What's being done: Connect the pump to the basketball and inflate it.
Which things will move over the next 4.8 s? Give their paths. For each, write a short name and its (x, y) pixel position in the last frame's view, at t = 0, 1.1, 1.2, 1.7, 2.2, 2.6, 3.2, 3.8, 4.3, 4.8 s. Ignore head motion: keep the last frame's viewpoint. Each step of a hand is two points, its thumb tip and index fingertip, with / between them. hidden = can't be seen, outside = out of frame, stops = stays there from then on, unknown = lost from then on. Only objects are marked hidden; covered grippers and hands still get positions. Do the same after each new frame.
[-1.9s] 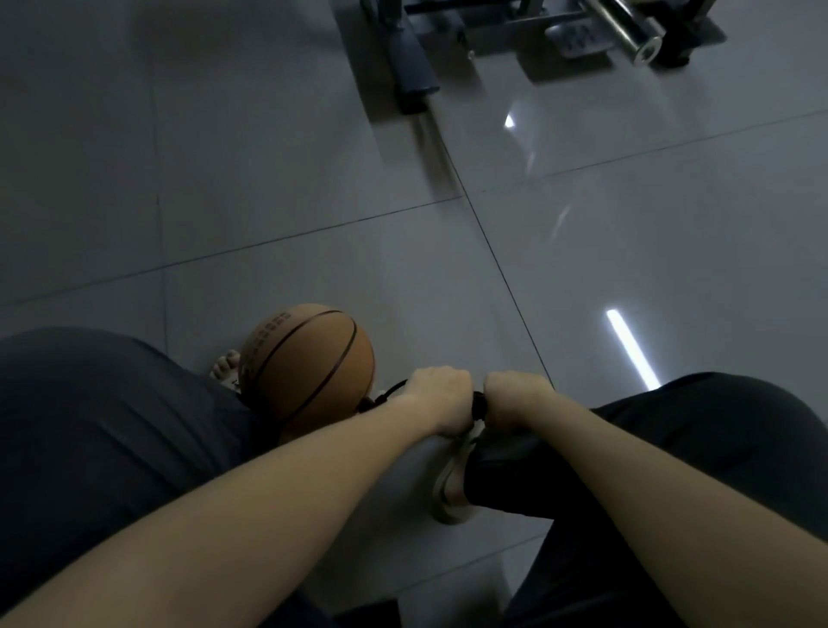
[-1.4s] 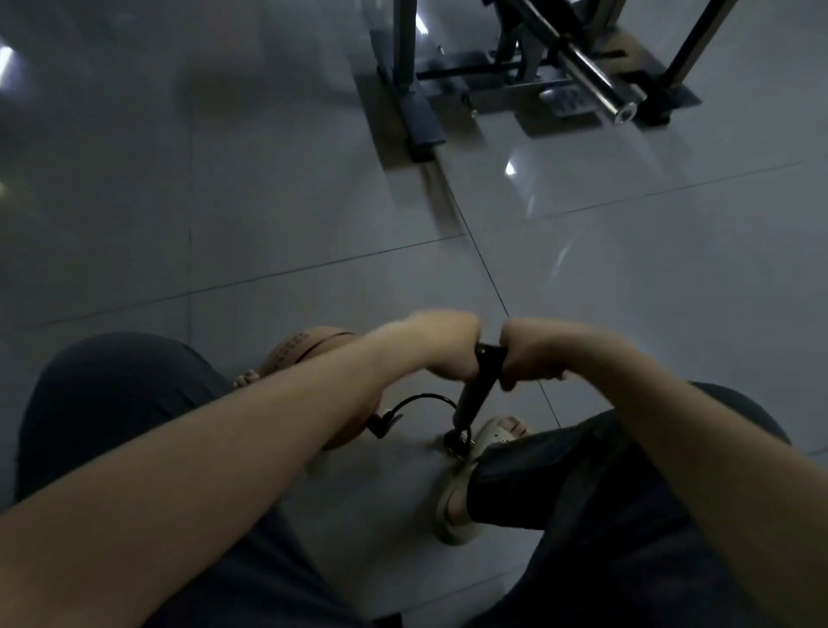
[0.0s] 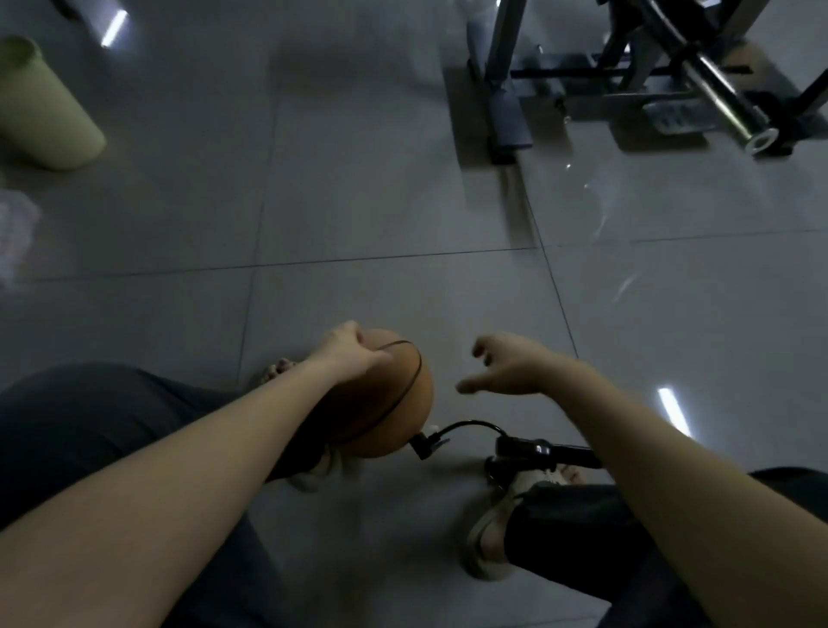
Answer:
orange basketball: (371, 394) (362, 363) (363, 363) (372, 394) (414, 390) stops
black hand pump with hose: (520, 458) (520, 458) (520, 458) (520, 458) (526, 459) (534, 437) (504, 459) (540, 414) (530, 460) (522, 430)
left hand: (402, 357)/(368, 346) (377, 362)/(331, 330) (376, 361)/(331, 329) (413, 339)/(380, 310) (527, 465)/(519, 457) (559, 431)/(546, 427) (516, 452)/(505, 443) (565, 383)/(549, 389) (536, 458)/(525, 447) (536, 424)/(524, 421)
right hand: (455, 390)/(474, 353) (383, 373)/(402, 345) (383, 369)/(403, 341) (483, 391)/(517, 400) (575, 495)/(585, 475) (589, 460)/(599, 453) (534, 463)/(537, 452) (606, 415)/(613, 411) (552, 468)/(562, 457) (577, 440)/(587, 439)

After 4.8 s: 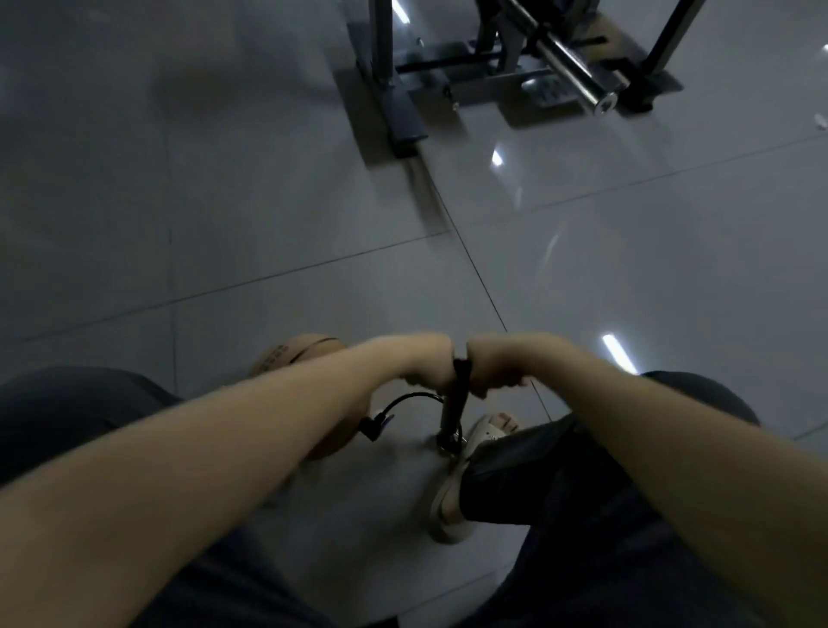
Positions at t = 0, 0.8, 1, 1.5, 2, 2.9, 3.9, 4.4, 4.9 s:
black hand pump with hose: (455, 399) (454, 429) (454, 425) (454, 394) (454, 423) (457, 406) (455, 375) (452, 413) (450, 422)
left hand: (447, 389)/(438, 388) (450, 414)/(439, 410) (449, 407)/(440, 403) (445, 372)/(436, 376) (442, 404)/(432, 401) (445, 386)/(434, 388) (437, 345)/(432, 354) (441, 388)/(431, 390) (440, 410)/(432, 409)
right hand: (481, 393)/(486, 390) (463, 421)/(469, 413) (466, 417)/(474, 410) (474, 376)/(481, 376) (463, 410)/(470, 404) (469, 389)/(475, 386) (475, 354)/(478, 348) (462, 396)/(469, 394) (460, 419)/(468, 412)

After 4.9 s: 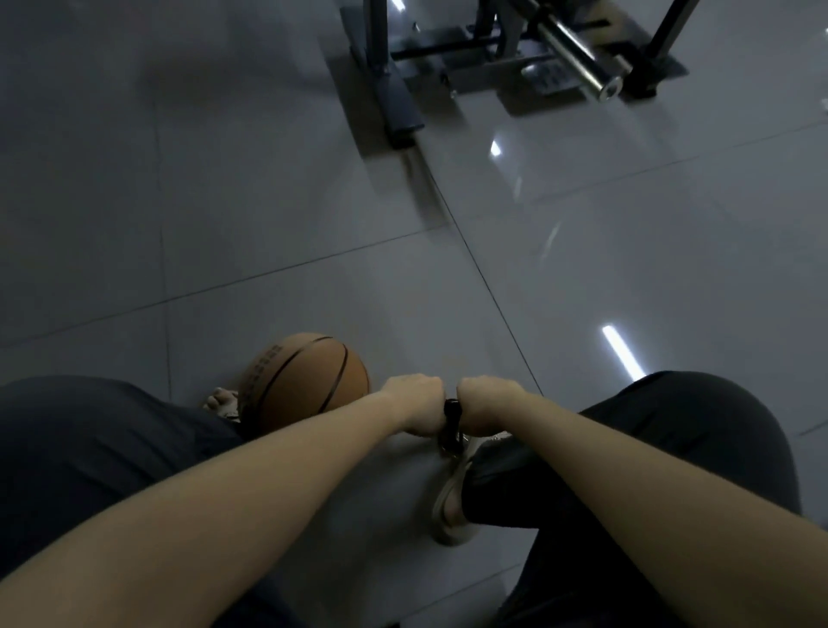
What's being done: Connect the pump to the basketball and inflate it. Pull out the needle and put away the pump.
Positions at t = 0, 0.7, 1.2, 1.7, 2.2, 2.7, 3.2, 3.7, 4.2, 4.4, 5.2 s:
orange basketball: (304, 386) (304, 386) (304, 386) (304, 386) (304, 386) (304, 386) (304, 386) (304, 386) (299, 402) (300, 393) (294, 377)
black hand pump with hose: (452, 422) (457, 413) (459, 425) (457, 390) (459, 426) (458, 388) (459, 415) (465, 417) (439, 432) stops
left hand: (441, 413)/(433, 413) (447, 396)/(436, 398) (450, 418)/(441, 415) (444, 371)/(436, 376) (451, 420)/(438, 417) (447, 365)/(438, 369) (449, 398)/(436, 399) (453, 419)/(438, 416) (323, 409)/(265, 356) (325, 396)/(271, 347) (306, 359)/(243, 348)
right hand: (462, 423)/(471, 416) (469, 404)/(480, 397) (473, 425)/(479, 419) (478, 375)/(484, 372) (466, 426)/(474, 415) (483, 374)/(490, 367) (475, 402)/(478, 401) (472, 415)/(479, 412) (415, 424)/(434, 387) (357, 395)/(378, 377) (310, 371)/(344, 350)

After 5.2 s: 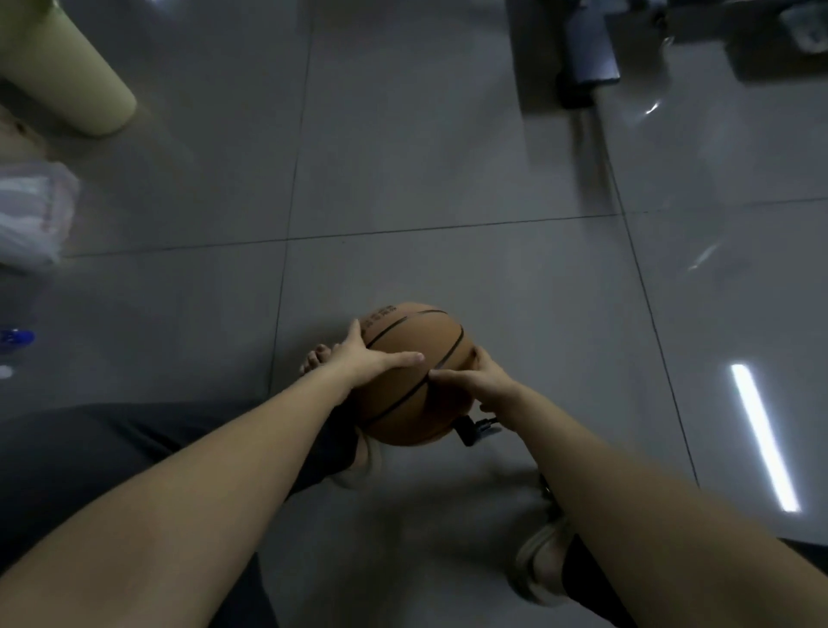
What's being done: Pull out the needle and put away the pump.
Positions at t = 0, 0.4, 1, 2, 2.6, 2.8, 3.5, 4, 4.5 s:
orange basketball: (409, 373) (442, 397) (440, 383) (441, 361) (440, 360) (438, 360) (436, 362) (430, 364) (425, 396)
black hand pump with hose: (549, 489) (549, 489) (549, 489) (549, 489) (549, 489) (549, 489) (549, 489) (549, 489) (591, 499)
left hand: (427, 357)/(356, 317) (459, 353)/(386, 297) (453, 375)/(397, 307) (477, 355)/(446, 298) (476, 352)/(446, 296) (476, 350)/(446, 295) (478, 351)/(448, 295) (476, 347)/(445, 293) (463, 359)/(426, 296)
right hand: (428, 371)/(464, 348) (480, 342)/(520, 337) (480, 397)/(484, 392) (468, 406)/(483, 406) (464, 410)/(477, 413) (466, 407)/(479, 408) (467, 408)/(475, 417) (473, 404)/(484, 420) (528, 430)/(520, 397)

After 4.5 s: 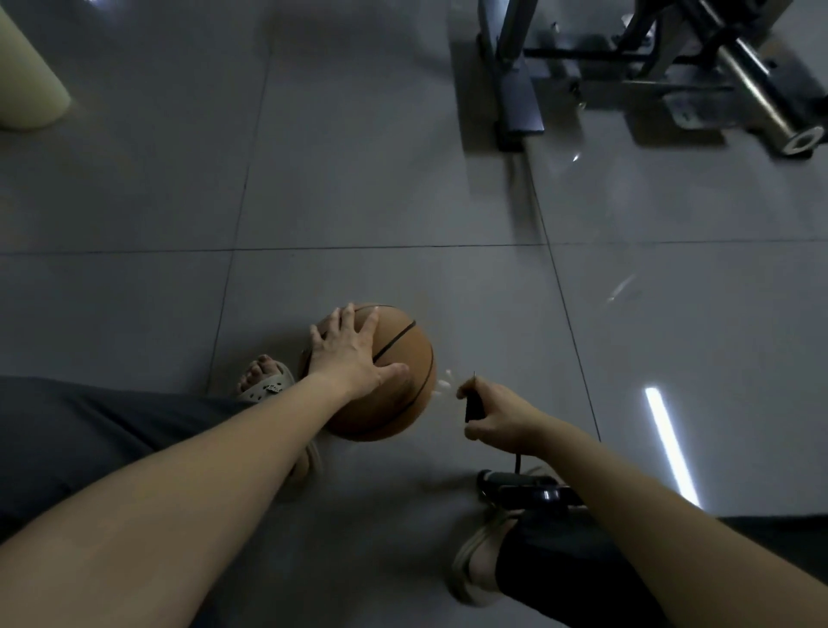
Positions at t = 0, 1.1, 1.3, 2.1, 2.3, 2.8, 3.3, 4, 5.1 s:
orange basketball: (369, 373) (398, 502) stops
black hand pump with hose: (520, 491) (531, 490) (533, 492) (528, 491) (523, 495) (523, 494) (536, 492) stops
metal inflation needle: hidden hidden hidden hidden hidden hidden (524, 381) (547, 370) (541, 365)
left hand: (407, 364)/(374, 306) (498, 417)/(497, 402) (504, 403)/(505, 395) (514, 429)/(512, 398) (508, 426)/(506, 398) (490, 421)/(510, 395) (500, 404)/(500, 410) (501, 400)/(503, 414) (522, 378)/(524, 390)
right hand: (464, 427)/(458, 397) (506, 396)/(511, 392) (515, 379)/(518, 384) (518, 378)/(517, 395) (514, 377)/(512, 395) (519, 376)/(513, 398) (524, 376)/(525, 392) (548, 370)/(544, 379) (550, 363)/(550, 361)

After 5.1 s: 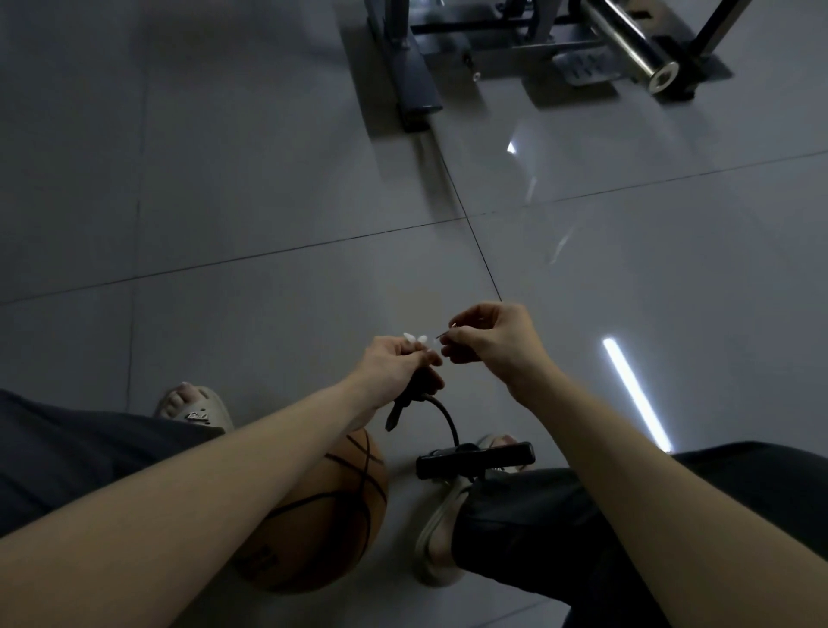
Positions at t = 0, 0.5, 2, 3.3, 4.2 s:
black hand pump with hose: (471, 462) (471, 460) (470, 461) (451, 398) (437, 394)
metal inflation needle: (444, 335) (441, 341) (438, 347) (436, 305) (451, 277)
left hand: (432, 352)/(437, 364) (431, 354)/(436, 362) (433, 353)/(438, 369) (425, 363)/(426, 356) (454, 317)/(447, 330)
right hand: (451, 331)/(453, 330) (448, 338)/(447, 333) (445, 342)/(443, 353) (454, 373)/(457, 372) (456, 323)/(467, 334)

